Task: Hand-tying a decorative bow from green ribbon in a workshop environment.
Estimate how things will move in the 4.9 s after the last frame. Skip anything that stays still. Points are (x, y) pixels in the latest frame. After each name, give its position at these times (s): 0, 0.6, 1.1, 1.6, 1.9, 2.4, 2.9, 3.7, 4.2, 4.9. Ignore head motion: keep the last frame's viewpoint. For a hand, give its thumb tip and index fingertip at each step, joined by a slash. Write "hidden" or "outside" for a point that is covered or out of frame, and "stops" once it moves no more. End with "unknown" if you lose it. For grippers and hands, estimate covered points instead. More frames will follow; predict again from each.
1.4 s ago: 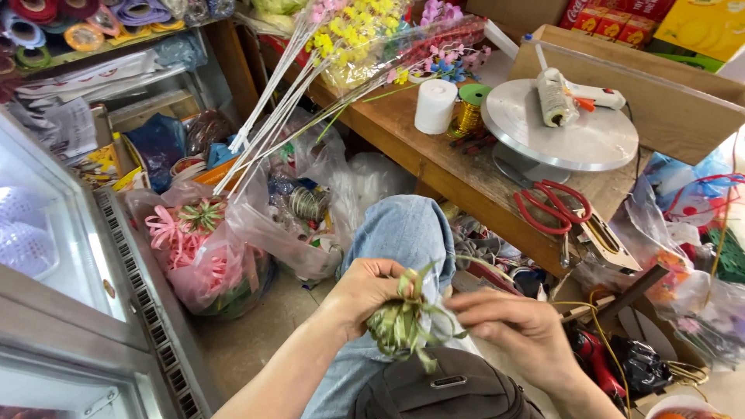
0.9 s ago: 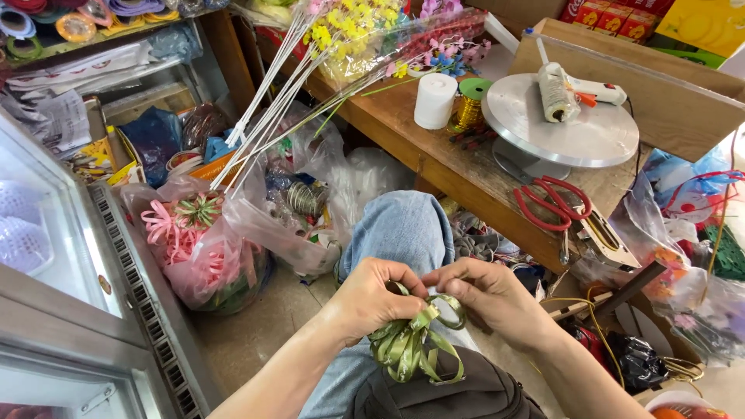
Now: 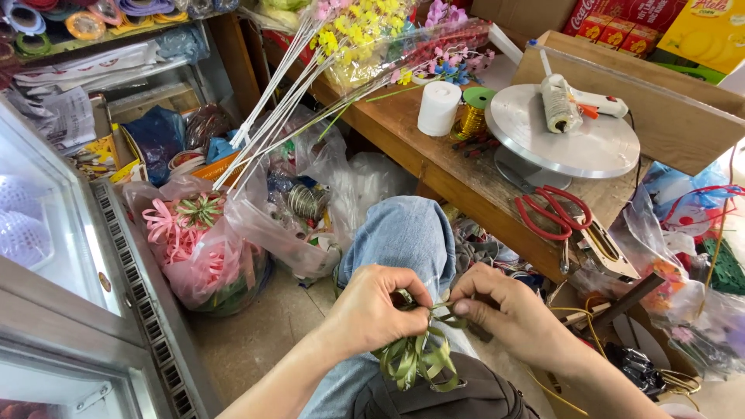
green ribbon bow: (417, 347) (442, 354) (476, 364) (554, 351) (455, 308) (468, 294) (481, 313) (430, 292) (439, 291) (468, 288)

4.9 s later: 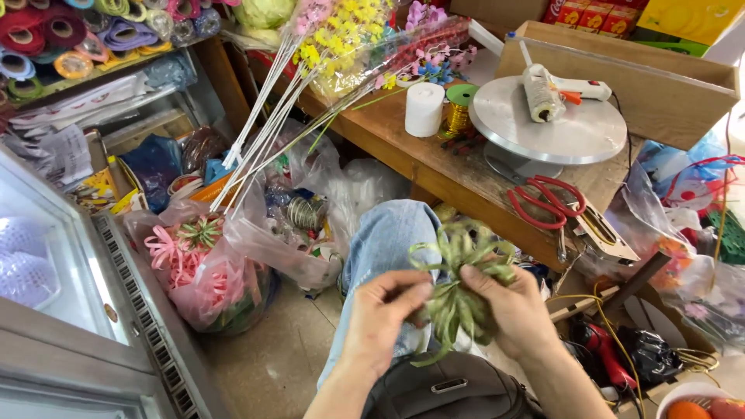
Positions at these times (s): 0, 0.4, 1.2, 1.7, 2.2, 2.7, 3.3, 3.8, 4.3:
green ribbon bow: (460, 289) (444, 291) (442, 287) (447, 280) (449, 277) (437, 298) (447, 261) (476, 209) (371, 228)
left hand: (430, 289)/(428, 279) (424, 283)/(419, 272) (431, 288)/(421, 281) (412, 285)/(412, 269) (391, 266)/(403, 264) (440, 297)/(438, 267) (450, 282)/(437, 255) (378, 237)/(389, 226) (357, 234)/(353, 225)
right hand: (464, 272)/(461, 274) (469, 272)/(470, 260) (450, 295)/(451, 263) (458, 283)/(462, 263) (467, 268)/(467, 265) (467, 286)/(449, 263) (454, 266)/(460, 252) (494, 185)/(501, 164) (422, 198)/(421, 174)

